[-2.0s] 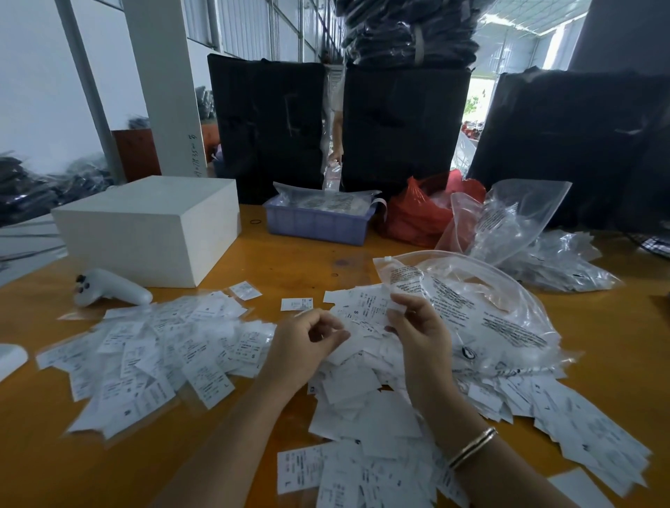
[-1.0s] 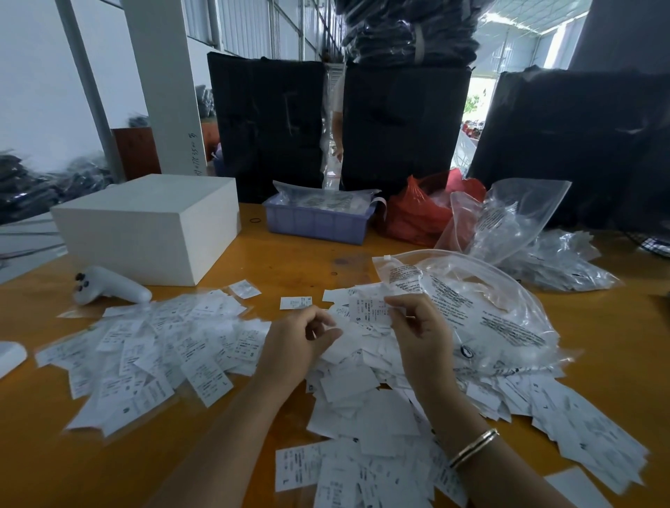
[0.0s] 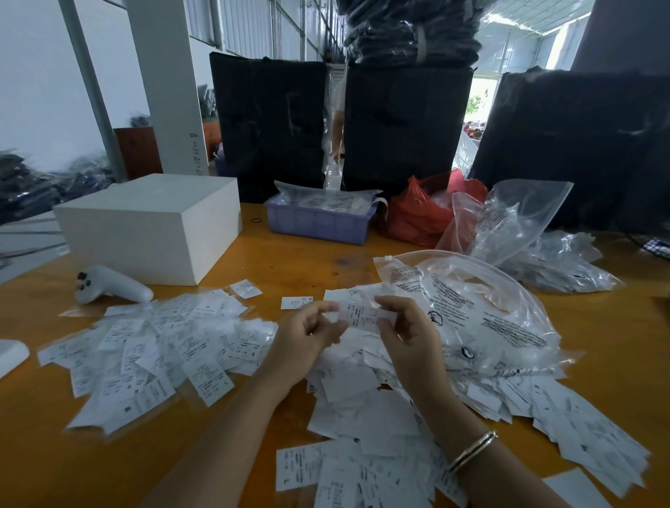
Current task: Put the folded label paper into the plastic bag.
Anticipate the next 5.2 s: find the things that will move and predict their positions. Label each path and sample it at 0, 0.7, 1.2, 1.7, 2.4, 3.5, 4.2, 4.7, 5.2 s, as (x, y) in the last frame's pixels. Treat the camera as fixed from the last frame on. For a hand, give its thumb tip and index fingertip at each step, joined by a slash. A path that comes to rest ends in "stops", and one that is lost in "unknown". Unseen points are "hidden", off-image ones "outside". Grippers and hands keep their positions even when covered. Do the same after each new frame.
white printed label: (361, 316) (396, 300) (386, 307) (374, 317) (396, 305) (356, 318) (357, 319) (335, 356) (278, 312)
small clear plastic pouch: (337, 340) (341, 343) (343, 354) (344, 350) (341, 346) (341, 344) (343, 342) (335, 353) (277, 310)
left hand: (348, 318)/(347, 309) (349, 320)/(357, 323) (356, 329)/(365, 331) (356, 328)/(358, 337) (350, 327)/(354, 327) (352, 330)/(348, 333) (353, 327)/(356, 336) (349, 322)/(348, 342) (272, 294)/(270, 280)
right hand: (379, 317)/(374, 301) (387, 305)/(390, 305) (374, 309)/(380, 309) (369, 318)/(375, 320) (388, 307)/(391, 307) (367, 321)/(365, 313) (370, 316)/(367, 315) (355, 330)/(346, 322) (441, 269)/(432, 259)

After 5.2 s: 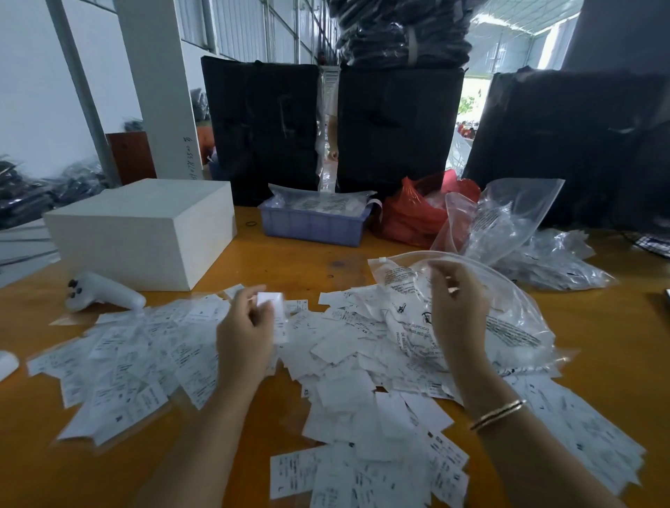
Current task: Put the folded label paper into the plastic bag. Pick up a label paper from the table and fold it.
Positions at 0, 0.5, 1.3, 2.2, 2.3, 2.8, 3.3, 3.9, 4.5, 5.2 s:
small clear plastic pouch: hidden hidden (306, 295) (333, 321) (332, 326) (334, 333) (337, 338) (334, 355) (334, 347) (339, 346)
white printed label: hidden hidden hidden (363, 361) (362, 359) (357, 348) (362, 344) (384, 301) (359, 317) (341, 342)
left hand: (266, 298)/(263, 284) (284, 317)/(295, 303) (300, 307)/(303, 304) (323, 319)/(323, 310) (319, 318)/(323, 314) (329, 315)/(327, 303) (336, 323)/(339, 308) (357, 337)/(347, 332) (352, 333)/(343, 330) (342, 321)/(346, 321)
right hand: (434, 270)/(425, 261) (451, 314)/(446, 318) (331, 357)/(328, 333) (363, 330)/(360, 297) (368, 337)/(355, 314) (350, 330)/(345, 326) (347, 328)/(341, 323) (366, 310)/(390, 278) (354, 319)/(357, 323) (347, 329)/(344, 329)

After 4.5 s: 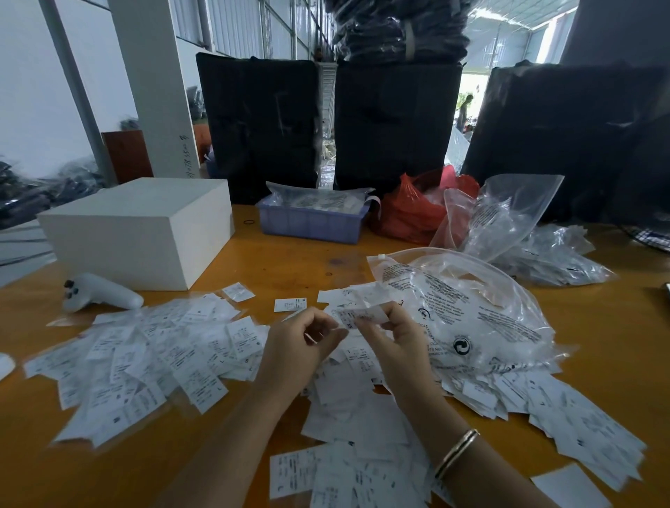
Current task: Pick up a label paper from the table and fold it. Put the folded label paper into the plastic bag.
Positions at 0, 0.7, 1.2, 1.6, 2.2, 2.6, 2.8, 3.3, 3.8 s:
white printed label: (358, 315) (340, 340) hidden hidden hidden hidden hidden hidden hidden
small clear plastic pouch: hidden hidden hidden hidden (344, 318) (324, 329) (323, 325) (334, 330) (332, 330)
white printed label: hidden hidden hidden hidden hidden hidden hidden (367, 326) (362, 308)
left hand: (351, 331)/(342, 328) (341, 319)/(345, 319) (271, 308)/(259, 299) (290, 321)/(290, 312) (349, 322)/(344, 298) (319, 313)/(324, 313) (319, 317)/(322, 308) (328, 318)/(332, 306) (330, 314)/(332, 306)
right hand: (353, 317)/(356, 321) (346, 327)/(343, 327) (452, 275)/(441, 262) (453, 306)/(448, 312) (351, 327)/(347, 315) (344, 368)/(357, 344) (360, 344)/(355, 345) (376, 327)/(362, 315) (368, 317)/(363, 292)

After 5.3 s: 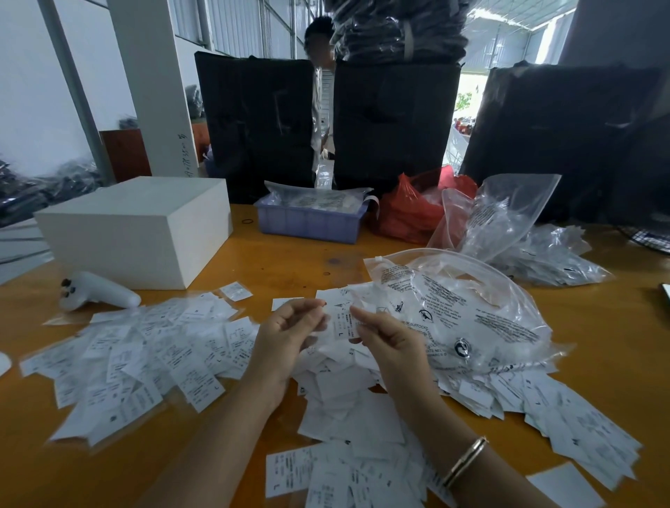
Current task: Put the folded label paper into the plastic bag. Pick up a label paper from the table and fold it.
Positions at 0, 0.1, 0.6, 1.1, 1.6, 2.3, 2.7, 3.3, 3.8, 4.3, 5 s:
small clear plastic pouch: (327, 329) (326, 330) (330, 337) (334, 340) (337, 341) (338, 341) (329, 354) (339, 342) (277, 315) hidden hidden
white printed label: (343, 319) (341, 322) (342, 327) (349, 328) (348, 329) (343, 333) (329, 358) (339, 346) (279, 318) hidden hidden
left hand: (319, 307)/(320, 300) (318, 306)/(321, 302) (325, 312)/(325, 301) (328, 317)/(331, 305) (339, 324)/(338, 310) (335, 315)/(334, 307) (332, 328)/(337, 313) (340, 335)/(340, 316) (276, 304)/(267, 281) (298, 326)/(299, 307) (327, 334)/(335, 324)
right hand: (358, 327)/(351, 308) (355, 328)/(347, 308) (357, 330)/(344, 314) (364, 326)/(354, 308) (353, 327)/(360, 291) (356, 330)/(353, 309) (341, 340)/(333, 328) (348, 329)/(345, 324) (437, 268)/(425, 256) (438, 307)/(435, 312) (455, 270)/(448, 257)

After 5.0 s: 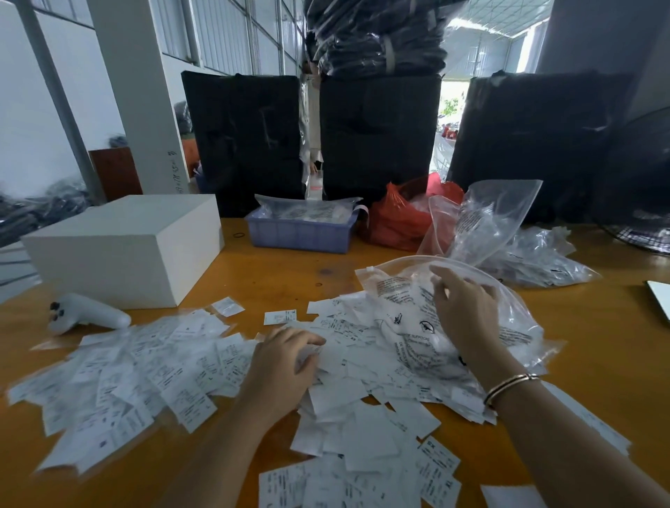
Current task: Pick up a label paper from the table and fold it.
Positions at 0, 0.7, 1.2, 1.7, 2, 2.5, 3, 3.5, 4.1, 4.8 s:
small clear plastic pouch: hidden (312, 342) (312, 338) (316, 345) (315, 344) (318, 345) (318, 357) (307, 338) (316, 348) (317, 351)
white printed label: hidden hidden (372, 316) (362, 324) (349, 330) (343, 348) (332, 364) (345, 332) (354, 322) (334, 336)
left hand: (318, 347)/(326, 336) (303, 328)/(306, 329) (313, 331)/(311, 319) (311, 323)/(319, 324) (311, 319)/(314, 325) (310, 322)/(318, 325) (320, 331)/(321, 328) (299, 314)/(308, 316) (310, 322)/(316, 325) (314, 326)/(319, 328)
right hand: (442, 277)/(435, 265) (326, 356)/(320, 333) (362, 322)/(371, 284) (359, 319)/(369, 297) (346, 328)/(347, 318) (345, 336)/(329, 333) (322, 344)/(325, 354) (346, 325)/(338, 319) (349, 324)/(345, 304) (337, 338)/(324, 319)

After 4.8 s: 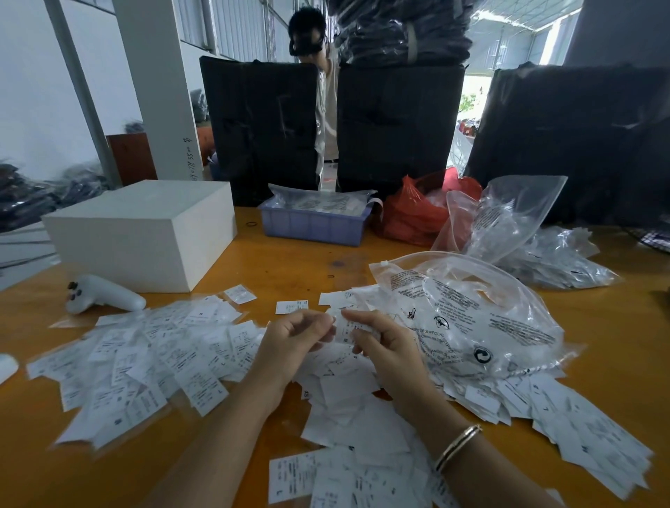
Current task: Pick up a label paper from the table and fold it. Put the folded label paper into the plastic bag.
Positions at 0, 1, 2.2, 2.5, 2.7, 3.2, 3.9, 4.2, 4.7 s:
white printed label: (349, 328) (330, 337) hidden hidden hidden hidden hidden hidden hidden
small clear plastic pouch: hidden hidden hidden hidden hidden (401, 253) (319, 325) (310, 320) (306, 317)
left hand: (329, 316)/(333, 318) (342, 329)/(335, 316) (320, 335)/(330, 330) (329, 339)/(339, 336) (331, 338)/(341, 334) (334, 334)/(341, 327) (319, 321)/(319, 321) (311, 317)/(322, 312) (316, 316)/(313, 311)
right hand: (351, 330)/(340, 310) (344, 334)/(342, 335) (446, 312)/(452, 321) (453, 300)/(448, 310) (451, 276)/(448, 286) (410, 272)/(404, 273) (363, 335)/(347, 329) (342, 345)/(326, 325) (343, 343)/(332, 332)

